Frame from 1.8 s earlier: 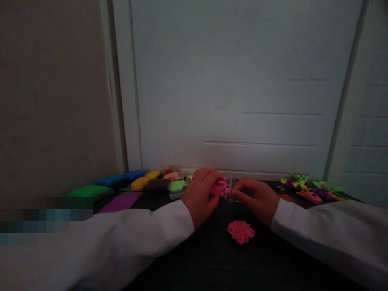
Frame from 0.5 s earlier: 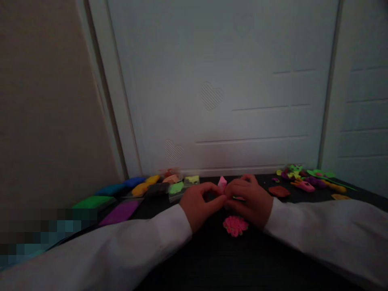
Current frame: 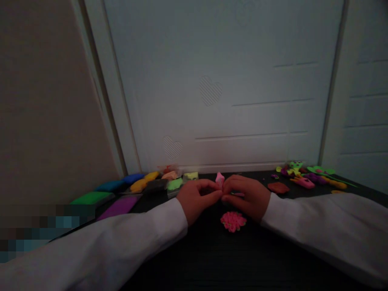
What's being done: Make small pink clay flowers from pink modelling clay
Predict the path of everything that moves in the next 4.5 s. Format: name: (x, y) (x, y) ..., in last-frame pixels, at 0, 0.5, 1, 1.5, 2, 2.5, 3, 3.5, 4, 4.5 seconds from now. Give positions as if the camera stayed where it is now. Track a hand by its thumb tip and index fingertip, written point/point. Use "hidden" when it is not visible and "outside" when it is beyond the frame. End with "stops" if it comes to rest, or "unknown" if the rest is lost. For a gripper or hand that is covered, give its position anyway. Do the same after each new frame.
clear bag of pink clay: (220, 182) (216, 182) (218, 183) (222, 179) (222, 181) (222, 186) (217, 187) (217, 188) (217, 186) (215, 189)
left hand: (223, 194)/(222, 193) (221, 193)/(223, 195) (224, 196)/(225, 200) (225, 192)/(226, 200) (226, 193)/(225, 200) (222, 193)/(216, 200) (221, 192)/(220, 184) (221, 192)/(221, 185) (219, 189)/(214, 192) (221, 190)/(219, 190)
right hand: (225, 198)/(226, 200) (225, 199)/(224, 199) (228, 200)/(226, 200) (228, 195)/(227, 196) (229, 194)/(227, 196) (231, 188)/(236, 190) (233, 180)/(233, 180) (230, 185)/(231, 184) (231, 182)/(232, 183) (229, 186)/(227, 188)

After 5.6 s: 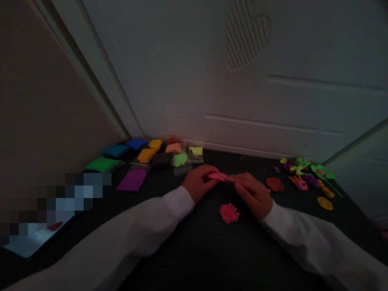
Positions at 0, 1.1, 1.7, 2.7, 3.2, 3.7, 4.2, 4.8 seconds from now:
clear bag of pink clay: (219, 176) (219, 178) (222, 220) hidden hidden hidden hidden hidden
left hand: (218, 182)/(220, 175) (219, 182)/(222, 175) (220, 227)/(222, 213) unknown
right hand: (236, 189)/(226, 180) (233, 188)/(228, 183) (242, 253)/(232, 226) unknown

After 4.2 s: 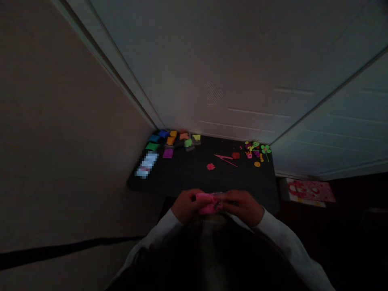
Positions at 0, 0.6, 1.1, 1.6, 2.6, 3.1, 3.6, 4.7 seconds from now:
clear bag of pink clay: (209, 203) (208, 206) (201, 202) (203, 203) (222, 215) (215, 217) (215, 214) (211, 217)
left hand: (210, 199)/(208, 201) (213, 201)/(210, 205) (204, 199)/(201, 202) (206, 199)/(203, 202) (225, 210)/(223, 212) (219, 213)/(216, 215) (218, 209)/(217, 212) (215, 212)/(214, 214)
right hand: (221, 206)/(212, 198) (216, 207)/(213, 203) (209, 206)/(203, 199) (208, 203)/(207, 202) (228, 216)/(226, 216) (220, 217)/(217, 216) (221, 214)/(217, 213) (216, 218)/(213, 216)

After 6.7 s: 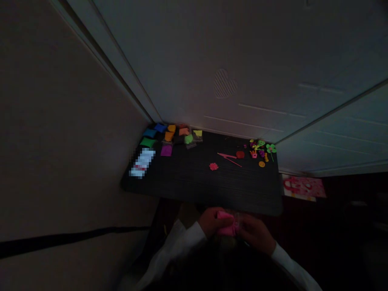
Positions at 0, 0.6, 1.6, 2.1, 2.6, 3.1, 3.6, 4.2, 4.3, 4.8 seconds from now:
clear bag of pink clay: (227, 224) (204, 203) (179, 176) (182, 176) (192, 167) (194, 169) (192, 169) stops
small piece of pink clay: hidden hidden (197, 182) (201, 182) (252, 184) (247, 183) (266, 197) (216, 176) (203, 175) (193, 183)
left hand: (231, 218)/(231, 220) (208, 197)/(209, 201) (178, 171)/(183, 172) (180, 170)/(184, 170) (188, 165)/(189, 164) (191, 168)/(189, 167) unknown
right hand: (234, 228)/(231, 220) (209, 207)/(212, 208) (197, 184)/(198, 185) (199, 183)/(199, 178) (251, 183)/(248, 182) (252, 182)/(249, 180) (269, 200)/(267, 195) (217, 183)/(217, 176) (206, 181)/(206, 173) (189, 189)/(194, 188)

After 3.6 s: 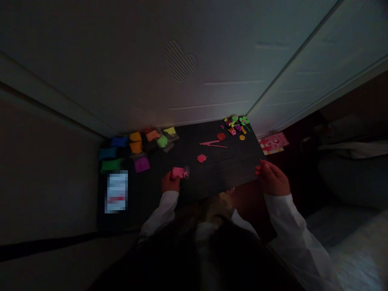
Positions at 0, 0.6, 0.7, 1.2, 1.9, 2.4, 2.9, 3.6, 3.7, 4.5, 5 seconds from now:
clear bag of pink clay: (181, 171) (178, 173) (178, 173) (178, 173) (178, 173) (178, 173) (178, 173) (178, 173) (178, 173) (174, 161) (174, 161)
small piece of pink clay: (261, 163) (213, 165) (201, 171) (196, 184) (197, 196) (199, 182) (215, 172) (221, 165) (221, 166) (218, 176) (192, 190)
right hand: (264, 165)/(261, 162) (218, 172)/(214, 165) (206, 175)/(202, 167) (195, 192)/(201, 189) (197, 199)/(198, 198) (206, 190)/(197, 181) (219, 175)/(215, 172) (225, 166)/(222, 165) (224, 166)/(222, 166) (219, 177)/(218, 177) (195, 193)/(195, 193)

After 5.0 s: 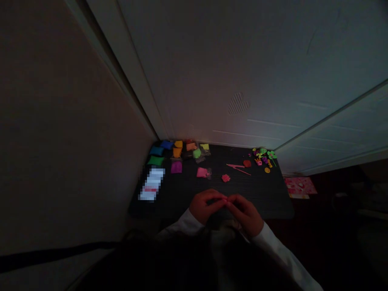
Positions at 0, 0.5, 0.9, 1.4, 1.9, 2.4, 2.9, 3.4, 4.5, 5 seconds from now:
small piece of pink clay: (226, 200) (235, 202) (245, 196) (237, 196) (234, 202) (238, 194) (234, 193) (242, 197) (246, 197) (255, 203)
left hand: (225, 202)/(228, 199) (235, 204)/(233, 203) (245, 201)/(241, 197) (228, 199)/(229, 196) (231, 203)/(231, 197) (221, 187)/(224, 187) (227, 190)/(229, 189) (225, 189)/(227, 189) (198, 191)/(199, 190) (204, 186)/(204, 186)
right hand: (228, 203)/(226, 204) (237, 206)/(233, 203) (246, 200)/(244, 197) (250, 196)/(248, 194) (236, 208)/(233, 202) (248, 197)/(245, 197) (237, 198)/(232, 193) (248, 199)/(245, 197) (249, 193)/(244, 195) (262, 202)/(257, 205)

